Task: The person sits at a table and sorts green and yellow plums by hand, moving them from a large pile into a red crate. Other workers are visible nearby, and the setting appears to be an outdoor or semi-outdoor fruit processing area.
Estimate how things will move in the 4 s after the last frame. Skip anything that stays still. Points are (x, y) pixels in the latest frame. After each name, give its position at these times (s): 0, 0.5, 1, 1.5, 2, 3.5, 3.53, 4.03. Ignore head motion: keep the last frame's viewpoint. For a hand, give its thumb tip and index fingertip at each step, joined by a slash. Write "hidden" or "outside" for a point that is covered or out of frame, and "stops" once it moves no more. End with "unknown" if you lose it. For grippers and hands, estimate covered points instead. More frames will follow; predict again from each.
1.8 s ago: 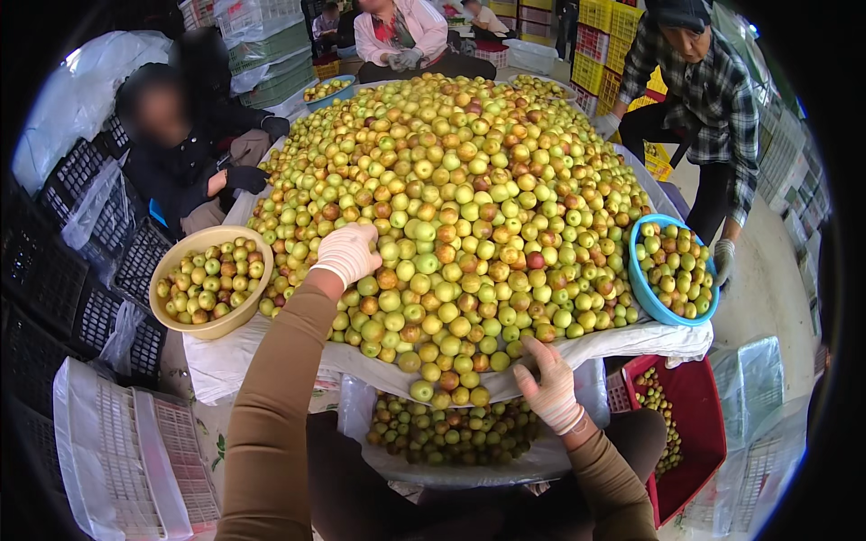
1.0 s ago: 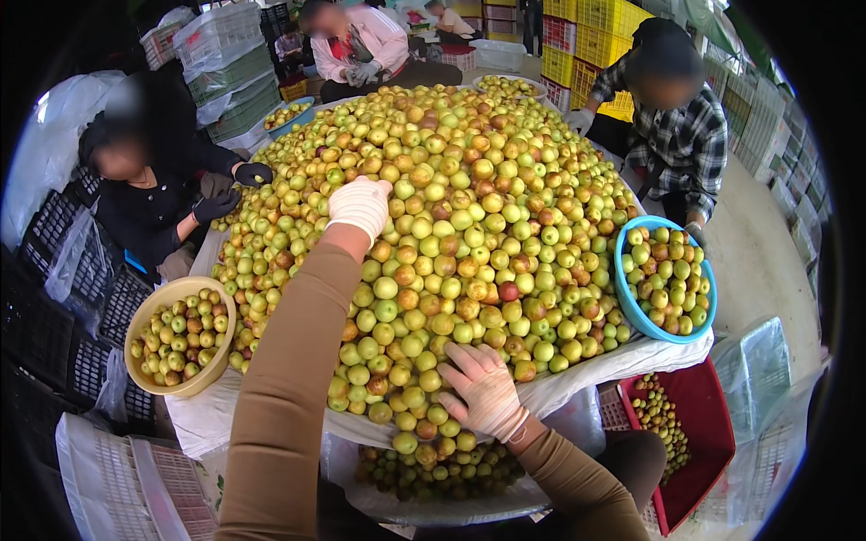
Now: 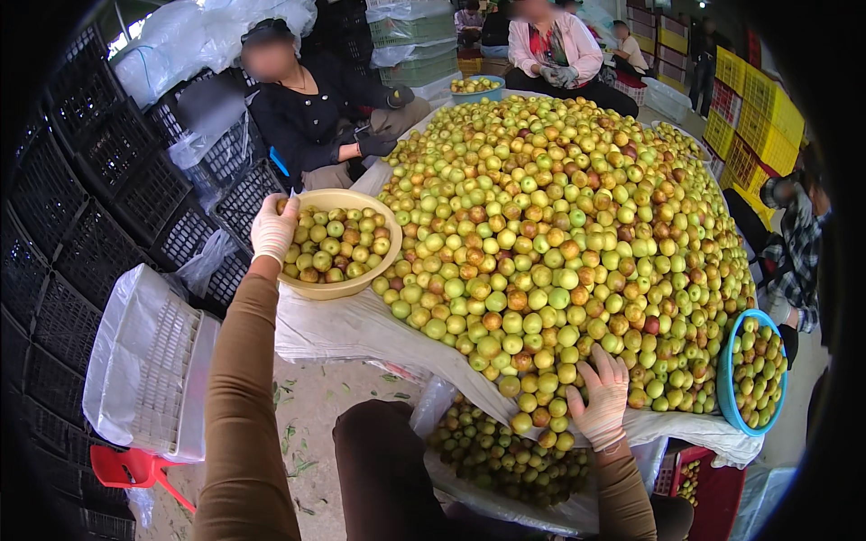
left hand: (293, 200)/(284, 200) (289, 226)/(284, 216) (461, 260)/(457, 239) (480, 258)/(472, 256) (474, 274)/(474, 273) (505, 333)/(506, 331) (509, 335)/(510, 333) (491, 302)/(500, 301)
right hand: (570, 392)/(582, 365) (568, 388)/(581, 362) (570, 390)/(582, 363) (573, 391)/(585, 364) (569, 389)/(582, 363) (559, 335)/(560, 327) (561, 333)/(562, 327) (567, 329)/(560, 306)

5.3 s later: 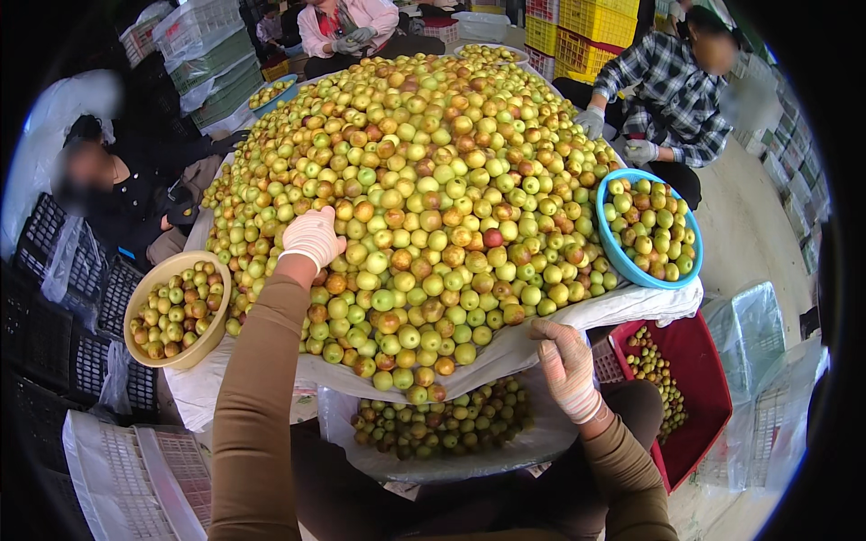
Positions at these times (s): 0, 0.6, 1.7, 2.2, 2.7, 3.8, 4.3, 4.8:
left hand: (340, 241)/(323, 222) (324, 235)/(319, 233) (402, 356)/(422, 374) (419, 419)/(429, 412) (459, 419)/(469, 414) (470, 424)/(477, 420) (474, 424)/(482, 420) (477, 424)/(484, 421)
right hand: (540, 346)/(538, 325) (469, 265)/(468, 247) (629, 293)/(601, 282) (658, 397)/(659, 397) (673, 394)/(674, 397) (675, 391)/(675, 394) stops

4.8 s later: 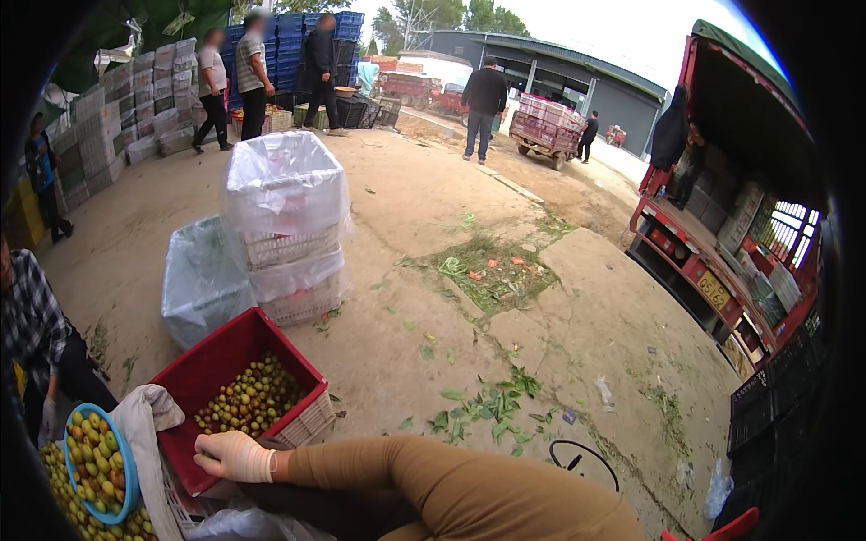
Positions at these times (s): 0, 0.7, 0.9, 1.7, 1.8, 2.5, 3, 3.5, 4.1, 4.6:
right hand: (199, 461)/(204, 454) (201, 464)/(203, 458) (201, 464)/(200, 457) (201, 459)/(195, 454) (200, 444)/(194, 443) (199, 432)/(185, 432) (168, 463)/(158, 455) outside outside (162, 503)/(160, 492)

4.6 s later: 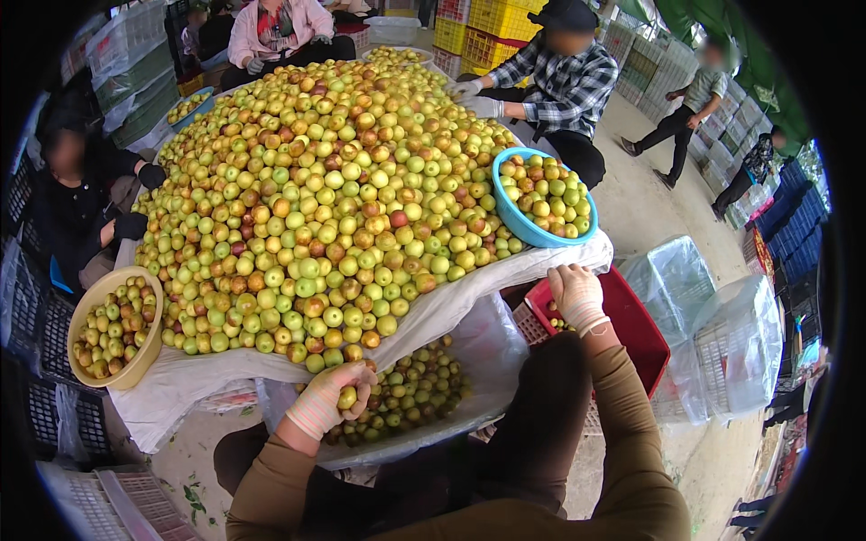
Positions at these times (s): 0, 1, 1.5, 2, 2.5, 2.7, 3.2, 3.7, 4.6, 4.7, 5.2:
handful of yellow-brown plums: (348, 396) (231, 359) hidden hidden hidden hidden hidden hidden hidden hidden hidden
left hand: (360, 360)/(371, 382) (209, 319)/(219, 318) (102, 300)/(96, 289) (104, 283)/(102, 269) (281, 247)/(283, 218) (277, 246)/(283, 220) (205, 264)/(214, 237) (117, 314)/(119, 309) (329, 347)/(326, 342) (323, 322)/(320, 321) (322, 314)/(319, 301)
right hand: (541, 274)/(545, 272) (393, 270)/(387, 266) (446, 285)/(441, 280) (433, 273)/(430, 266) (466, 294)/(462, 285) (463, 295)/(457, 287) (467, 289)/(458, 288) (469, 288)/(460, 288) (446, 306)/(442, 303) (444, 304)/(442, 299) (369, 319)/(366, 289)

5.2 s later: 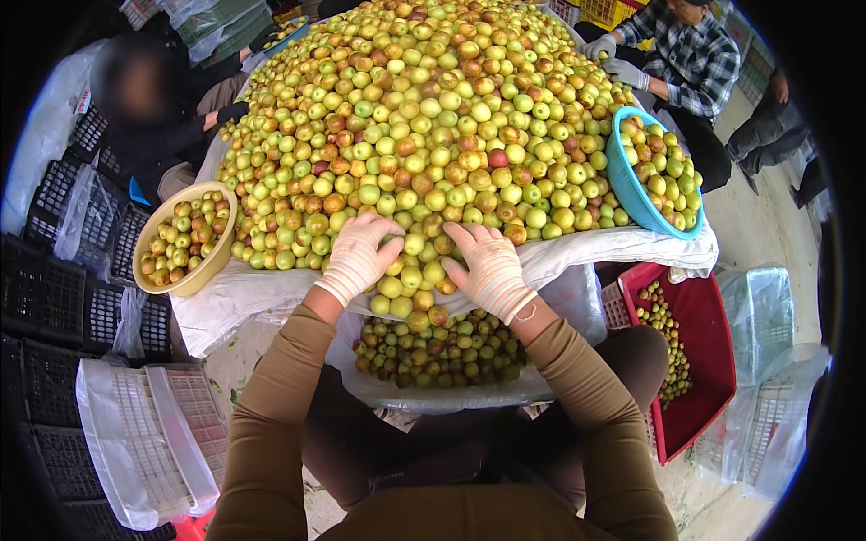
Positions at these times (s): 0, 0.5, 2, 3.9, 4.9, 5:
left hand: (398, 246)/(397, 232) (379, 277)/(378, 247) (420, 237)/(415, 213) (356, 306)/(364, 304) (205, 186)/(206, 182) (286, 217)/(283, 203)
right hand: (447, 261)/(450, 227) (435, 241)/(445, 216) (467, 234)/(456, 230) (430, 360)/(437, 320) (454, 346)/(447, 330) (454, 314)/(448, 299)

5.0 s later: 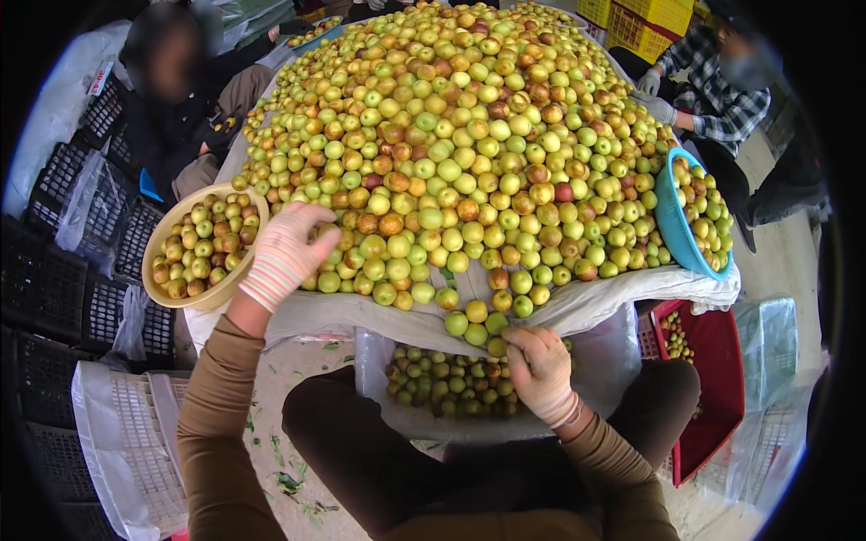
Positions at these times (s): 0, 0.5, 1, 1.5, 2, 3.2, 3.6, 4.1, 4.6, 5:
orange-brown plum: hidden hidden hidden hidden hidden hidden (404, 272) (404, 272) (446, 290) (433, 283)
left hand: (331, 233)/(327, 217) (357, 237)/(363, 223) (428, 282)/(431, 266) (392, 283)/(380, 271) (415, 295)/(406, 264) (413, 272)/(394, 256) (387, 276)/(386, 264) (431, 302)/(426, 262) (459, 311)/(448, 273) (449, 286)/(442, 278)
right hand: (513, 350)/(510, 335) (528, 323)/(530, 305) (518, 303)/(516, 275) (522, 305)/(508, 256) (513, 315)/(496, 267) (521, 281)/(520, 249) (518, 274)/(519, 240) (511, 277)/(504, 238) (506, 277)/(496, 244) (507, 274)/(490, 254)

